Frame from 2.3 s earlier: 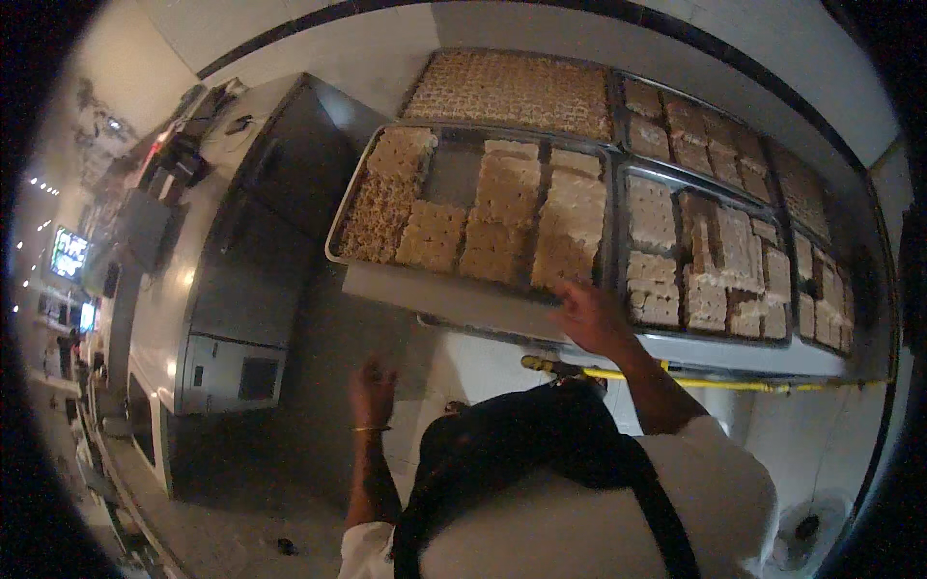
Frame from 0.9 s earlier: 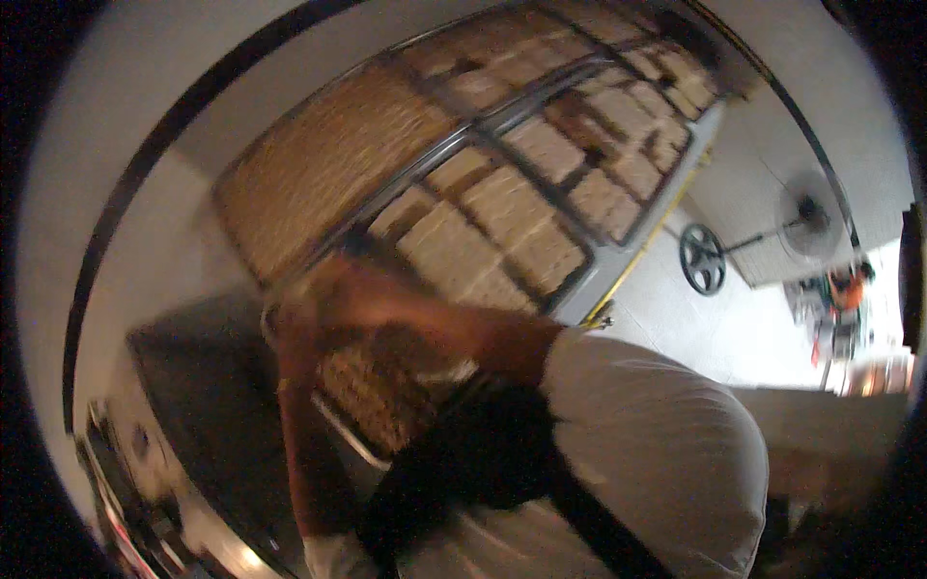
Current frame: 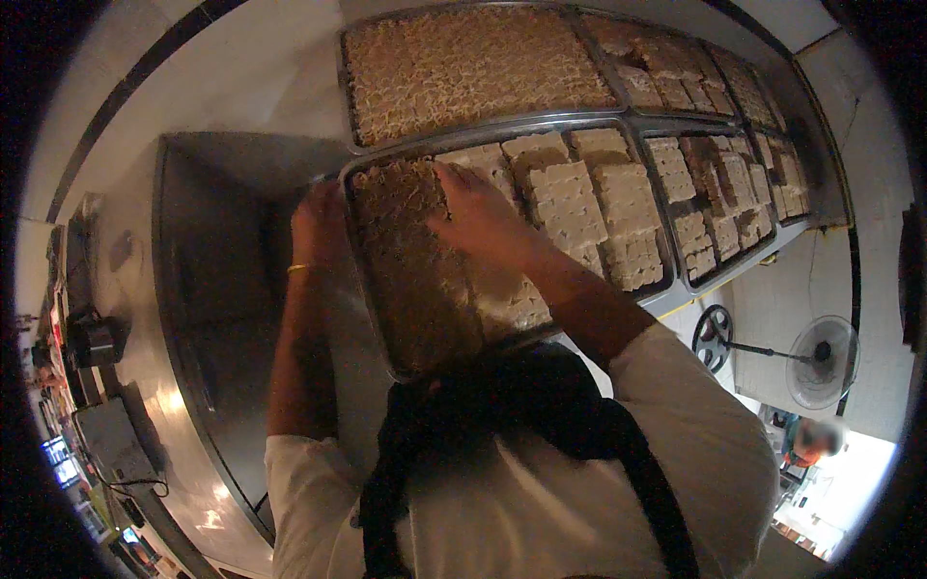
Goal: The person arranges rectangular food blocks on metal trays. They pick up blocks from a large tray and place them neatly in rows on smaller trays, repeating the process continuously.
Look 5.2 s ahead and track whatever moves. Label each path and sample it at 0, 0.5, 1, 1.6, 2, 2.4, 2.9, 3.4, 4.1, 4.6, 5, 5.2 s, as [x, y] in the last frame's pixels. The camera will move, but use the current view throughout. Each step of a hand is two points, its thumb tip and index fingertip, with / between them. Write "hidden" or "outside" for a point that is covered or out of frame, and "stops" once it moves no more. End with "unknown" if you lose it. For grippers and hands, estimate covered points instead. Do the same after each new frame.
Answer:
pale dimpled food block: [394, 195] [394, 195] [396, 188] [396, 194] [397, 198] [404, 219] [405, 240] [414, 258] [428, 244] [488, 225] [495, 219] [495, 219]
left hand: [339, 195]/[336, 185] [346, 174]/[350, 163] [368, 154]/[373, 149] [388, 145]/[383, 160] [392, 165]/[383, 182] [385, 201]/[401, 187] [407, 244]/[386, 227] [401, 311]/[384, 288] [409, 281]/[386, 253] [433, 226]/[437, 199] [399, 246]/[410, 232] [408, 244]/[421, 236]
right hand: [436, 222]/[442, 167] [395, 180]/[431, 153] [399, 164]/[425, 149] [400, 183]/[390, 180] [402, 191]/[400, 198] [384, 216]/[396, 214] [412, 261]/[416, 221] [422, 253]/[414, 199] [435, 257]/[431, 211] [506, 231]/[523, 187] [425, 266]/[423, 238] [418, 272]/[427, 241]

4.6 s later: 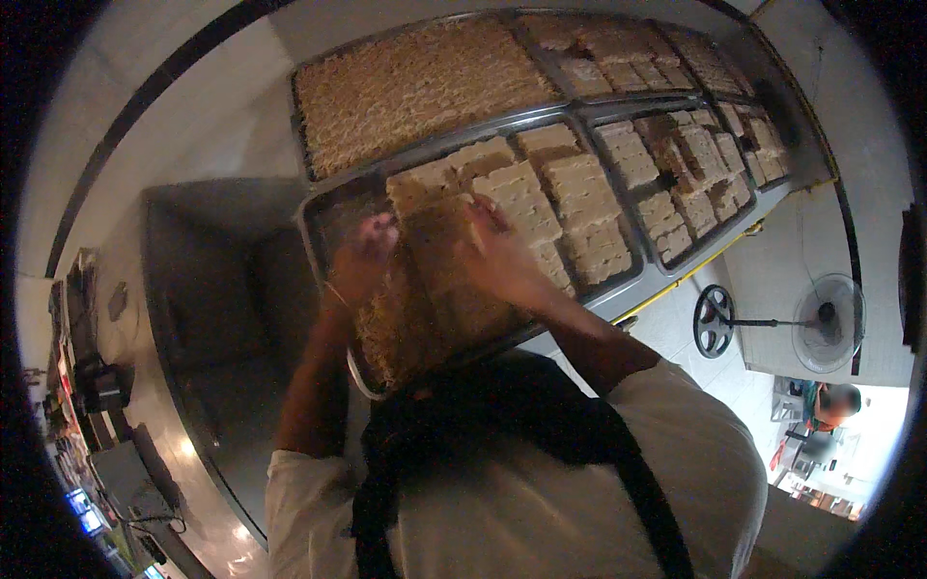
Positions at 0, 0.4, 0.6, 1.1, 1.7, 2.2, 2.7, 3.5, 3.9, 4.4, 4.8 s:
pale dimpled food block: [384, 301] [391, 297] [392, 293] [388, 300] [389, 328] [398, 340] [397, 334] [359, 238] stops
pale dimpled food block: [404, 355] [404, 355] [404, 355] [404, 355] [404, 355] [404, 355] [404, 355] [404, 355] [403, 334] [413, 336] [406, 329]
left hand: [393, 248]/[393, 221] [369, 271]/[378, 256] [377, 268]/[389, 259] [378, 286]/[391, 281] [400, 339]/[386, 299] [370, 366]/[356, 348] [369, 362]/[366, 349] [385, 309]/[383, 291] [394, 311]/[397, 294] [365, 320]/[371, 301] [382, 335]/[388, 303]
right hand: [458, 242]/[469, 197] [391, 287]/[388, 260] [383, 293]/[393, 262] [382, 316]/[396, 286] [402, 353]/[397, 303] [396, 320]/[387, 280] [397, 335]/[382, 299] [398, 320]/[395, 283] [382, 300]/[381, 281] [403, 341]/[401, 310] [410, 360]/[398, 333]

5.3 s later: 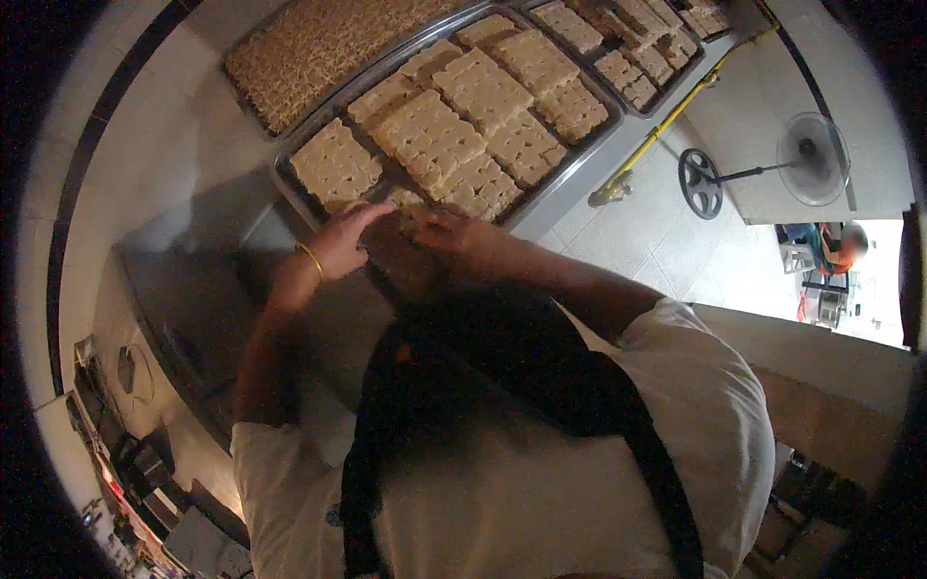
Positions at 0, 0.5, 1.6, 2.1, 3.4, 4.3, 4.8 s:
pale dimpled food block: [406, 239] [410, 247] [433, 229] stops
metal tray full of crumbly food: [326, 51] [326, 51] [326, 51] [326, 51] [336, 35] [579, 266] [573, 282]
left hand: [370, 245]/[393, 203] [363, 245]/[369, 208] [578, 136]/[570, 128] [268, 218]/[252, 228] [288, 94]/[278, 105] [413, 368]/[415, 369] [416, 398]/[423, 403]
right hand: [440, 260]/[408, 234] [439, 271]/[417, 244] [672, 230]/[678, 218] [649, 152]/[649, 147] [451, 1]/[456, 6] [670, 224]/[673, 222] [667, 216]/[676, 220]

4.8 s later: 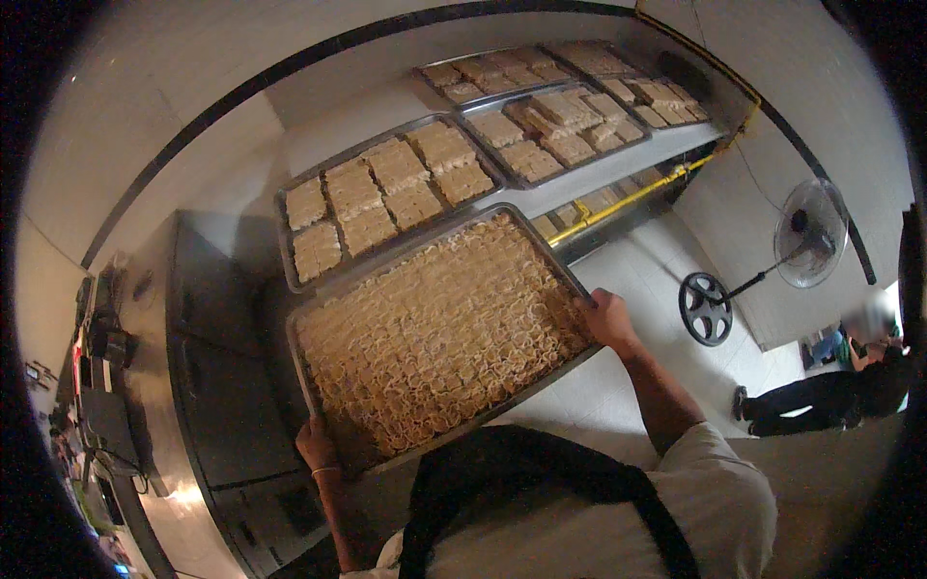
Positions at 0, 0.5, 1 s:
metal tray full of crumbly food: [442, 340] [425, 318] [437, 323]
left hand: [310, 414]/[319, 427] [312, 396]/[316, 406] [317, 377]/[322, 390]
right hand: [576, 301]/[593, 307] [562, 276]/[572, 278] [542, 303]/[559, 276]

